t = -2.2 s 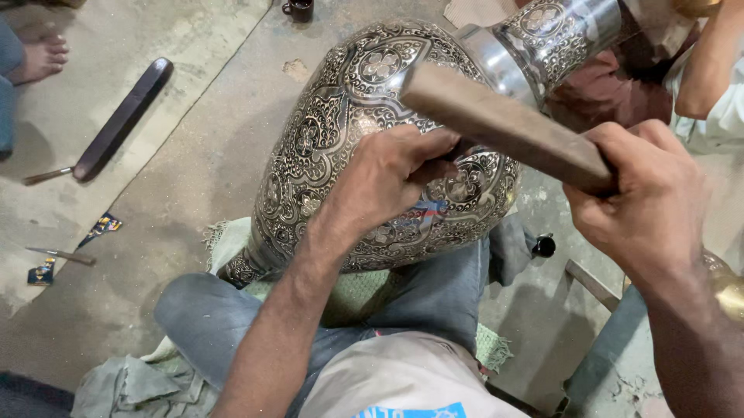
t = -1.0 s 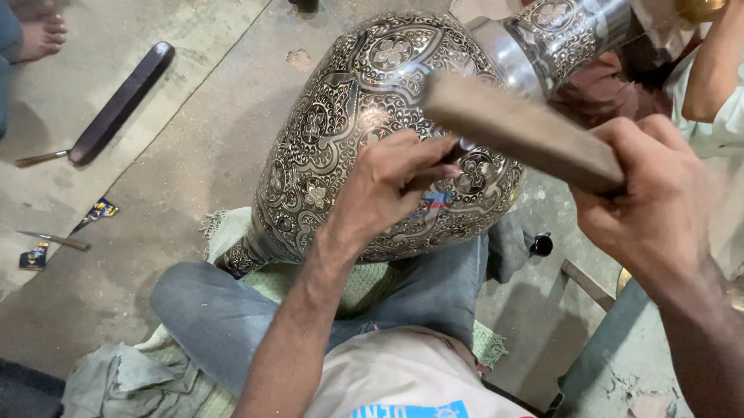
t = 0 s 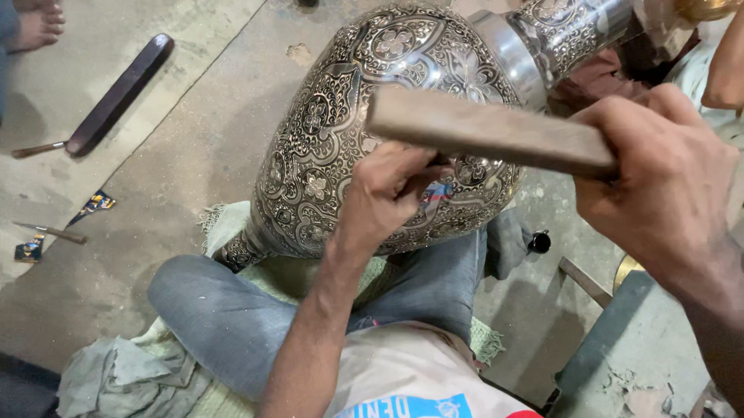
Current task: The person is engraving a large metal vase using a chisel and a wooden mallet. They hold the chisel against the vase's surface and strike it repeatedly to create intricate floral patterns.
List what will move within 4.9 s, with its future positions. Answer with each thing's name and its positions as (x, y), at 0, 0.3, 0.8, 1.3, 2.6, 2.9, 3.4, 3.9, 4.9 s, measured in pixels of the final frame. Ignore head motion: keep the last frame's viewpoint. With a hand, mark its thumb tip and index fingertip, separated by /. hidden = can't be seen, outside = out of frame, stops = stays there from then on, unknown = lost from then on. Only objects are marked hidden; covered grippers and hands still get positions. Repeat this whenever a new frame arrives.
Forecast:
light brown wooden mallet stick: (502, 135) (502, 104) (455, 162) (430, 164) (472, 189) (553, 133) (537, 223) (500, 136) (400, 173)
thick dark metal chisel: (444, 147) (437, 151) hidden hidden hidden (298, 157) (368, 171) (392, 181) hidden
left hand: (439, 173)/(449, 147) (431, 174)/(439, 148) (424, 179)/(428, 169) (421, 190)/(423, 182) (422, 198)/(421, 177) (327, 164)/(303, 145) (392, 174)/(376, 154) (411, 181)/(397, 163) (386, 192)/(384, 192)
right hand: (589, 151)/(589, 131) (585, 152)/(593, 118) (582, 159)/(564, 125) (571, 165)/(551, 128) (535, 153)/(560, 146) (536, 194)/(552, 188) (484, 274)/(490, 262) (587, 179)/(544, 108) (530, 167)/(449, 138)

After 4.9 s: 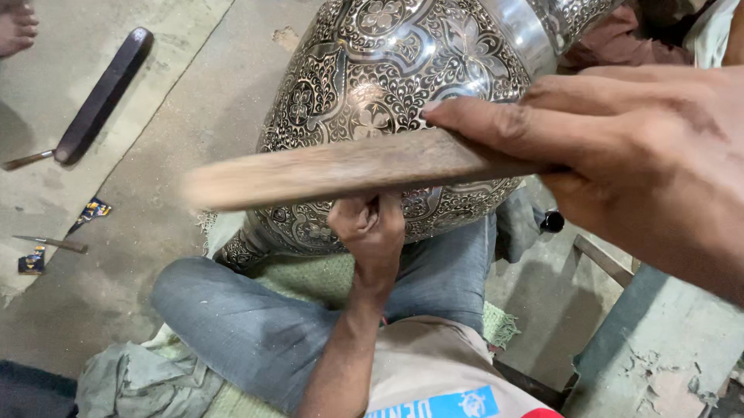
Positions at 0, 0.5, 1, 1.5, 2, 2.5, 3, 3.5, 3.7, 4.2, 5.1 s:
light brown wooden mallet stick: (395, 163) (400, 184) (410, 156) (405, 183) (430, 169) (454, 98) (323, 126) (299, 129) (392, 139) (492, 91) (387, 139)
thick dark metal chisel: hidden hidden hidden hidden hidden (375, 162) (376, 163) (379, 165) (383, 165) (393, 164) hidden
left hand: (386, 181)/(383, 181) (390, 184)/(387, 173) (393, 179)/(388, 160) (395, 182)/(395, 164) (408, 179)/(406, 161) (397, 160)/(385, 140) (400, 169)/(390, 157) (403, 169)/(390, 163) (399, 172)/(387, 161) (414, 168)/(396, 144) (405, 177)/(402, 165)
right hand: (540, 146)/(447, 120) (554, 150)/(458, 113) (567, 151)/(470, 118) (548, 146)/(466, 104) (563, 140)/(475, 104) (576, 117)/(508, 62) (517, 117)/(430, 80) (501, 123)/(398, 83) (532, 131)/(455, 90) (603, 107)/(534, 58) (573, 138)/(506, 87)

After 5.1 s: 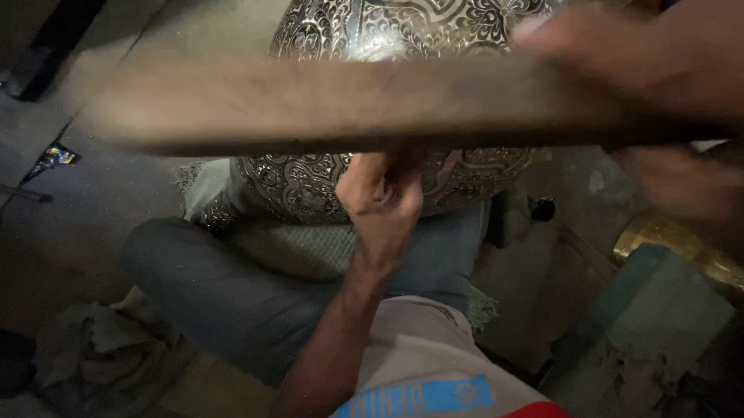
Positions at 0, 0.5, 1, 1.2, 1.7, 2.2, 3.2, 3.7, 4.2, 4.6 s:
light brown wooden mallet stick: (395, 104) (441, 129) (417, 148) (434, 140) (402, 162) (446, 131) (466, 146) (424, 149) (626, 141) (519, 200)
thick dark metal chisel: hidden hidden hidden hidden hidden hidden hidden hidden (67, 204) (96, 224)
left hand: (409, 149)/(408, 135) (412, 150)/(407, 138) (420, 161)/(411, 145) (413, 164)/(407, 155) (429, 186)/(418, 170) (415, 161)/(409, 153) (424, 164)/(416, 146) (424, 168)/(418, 145) (100, 166)/(66, 170) (101, 176)/(85, 178)
right hand: (598, 122)/(537, 55) (614, 125)/(535, 86) (604, 134)/(523, 94) (607, 138)/(526, 99) (610, 141)/(535, 100) (610, 112)/(533, 66) (607, 143)/(534, 104) (593, 162)/(525, 110) (573, 189)/(587, 178) (506, 195)/(531, 181)

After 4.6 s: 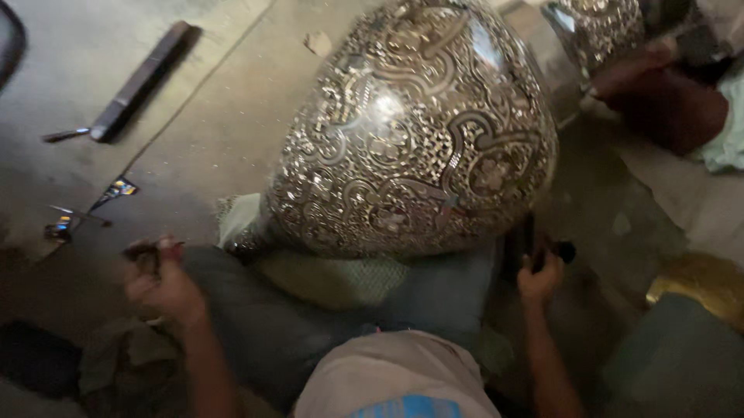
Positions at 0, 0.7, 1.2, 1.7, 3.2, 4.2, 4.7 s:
light brown wooden mallet stick: (532, 242) (532, 265) (532, 265) (532, 265) (732, 141) (475, 210) (448, 192)
thick dark metal chisel: (144, 250) (218, 215) hidden hidden (411, 190) hidden hidden
large engraved metal vase: (418, 134) (419, 132) (411, 137) (414, 137) (412, 147) stops
left hand: (153, 210)/(140, 211) (227, 169)/(223, 178) (231, 187)/(240, 194) (256, 218)/(245, 214) (429, 191)/(411, 167) (421, 205)/(412, 199) (431, 213)/(413, 195)
right hand: (523, 235)/(548, 223) outside outside outside (664, 241)/(665, 203) (607, 229)/(595, 172) (605, 231)/(584, 166)

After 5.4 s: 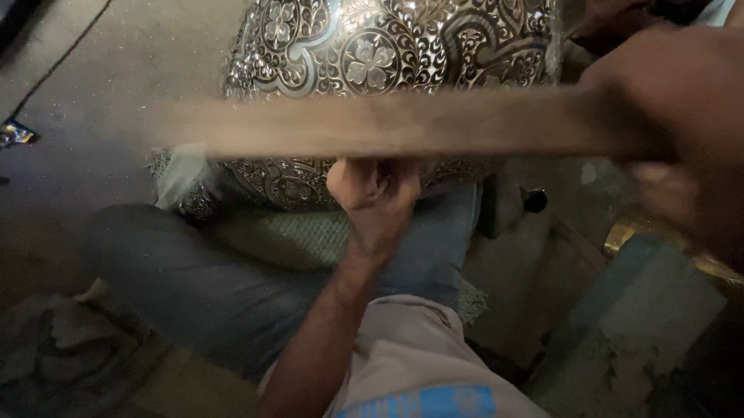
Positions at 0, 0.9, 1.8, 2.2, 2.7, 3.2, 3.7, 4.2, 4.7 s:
light brown wooden mallet stick: (407, 125) (439, 107) (379, 144) (349, 152) (321, 145) (307, 140) (416, 119) (423, 122) (437, 65)
left hand: (408, 157)/(394, 150) (394, 130)/(361, 108) (377, 152)/(368, 160) (380, 161)/(356, 141) (389, 157)/(374, 147) (397, 154)/(378, 123) (397, 161)/(385, 138) (405, 157)/(394, 132) (398, 131)/(385, 109)
right hand: (608, 149)/(591, 93) (608, 137)/(591, 87) (586, 146)/(536, 89) (566, 148)/(509, 77) (571, 141)/(525, 69) (569, 139)/(519, 68) (587, 124)/(547, 64) (589, 126)/(548, 61) (610, 92)/(601, 50)

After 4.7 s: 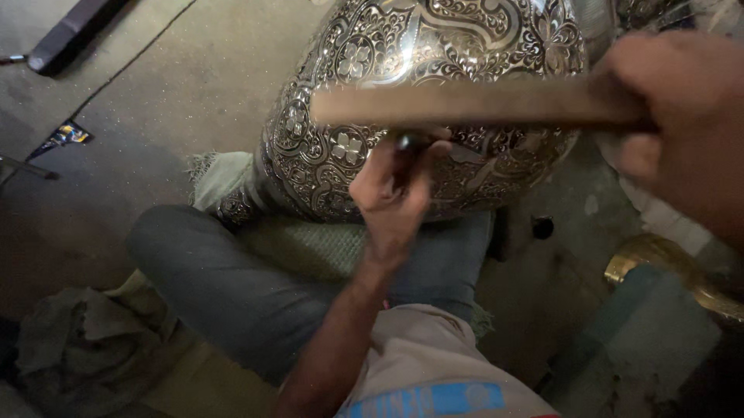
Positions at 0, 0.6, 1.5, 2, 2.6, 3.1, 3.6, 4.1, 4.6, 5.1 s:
light brown wooden mallet stick: (482, 104) (408, 138) outside (645, 65) (597, 16) (587, 2) (588, 27) (565, 60) (561, 69) (584, 24)
thick dark metal chisel: (407, 144) (401, 110) (390, 47) (476, 54) (471, 58) (473, 61) (482, 65) (486, 85) (488, 96) (500, 83)
left hand: (435, 156)/(427, 137) (432, 157)/(425, 148) (408, 69)/(404, 38) (478, 87)/(476, 19) (476, 89)/(476, 42) (478, 91)/(471, 36) (480, 96)/(481, 48) (477, 103)/(491, 61) (490, 110)/(495, 66) (489, 118)/(503, 65)
right hand: (628, 137)/(623, 101) (608, 129)/(562, 81) (672, 133)/(687, 107) (652, 129)/(672, 88) (696, 65)/(688, 21) (699, 68)/(697, 23) (712, 83)/(694, 37) (676, 97)/(685, 60) (671, 101)/(679, 52) (645, 127)/(677, 78)

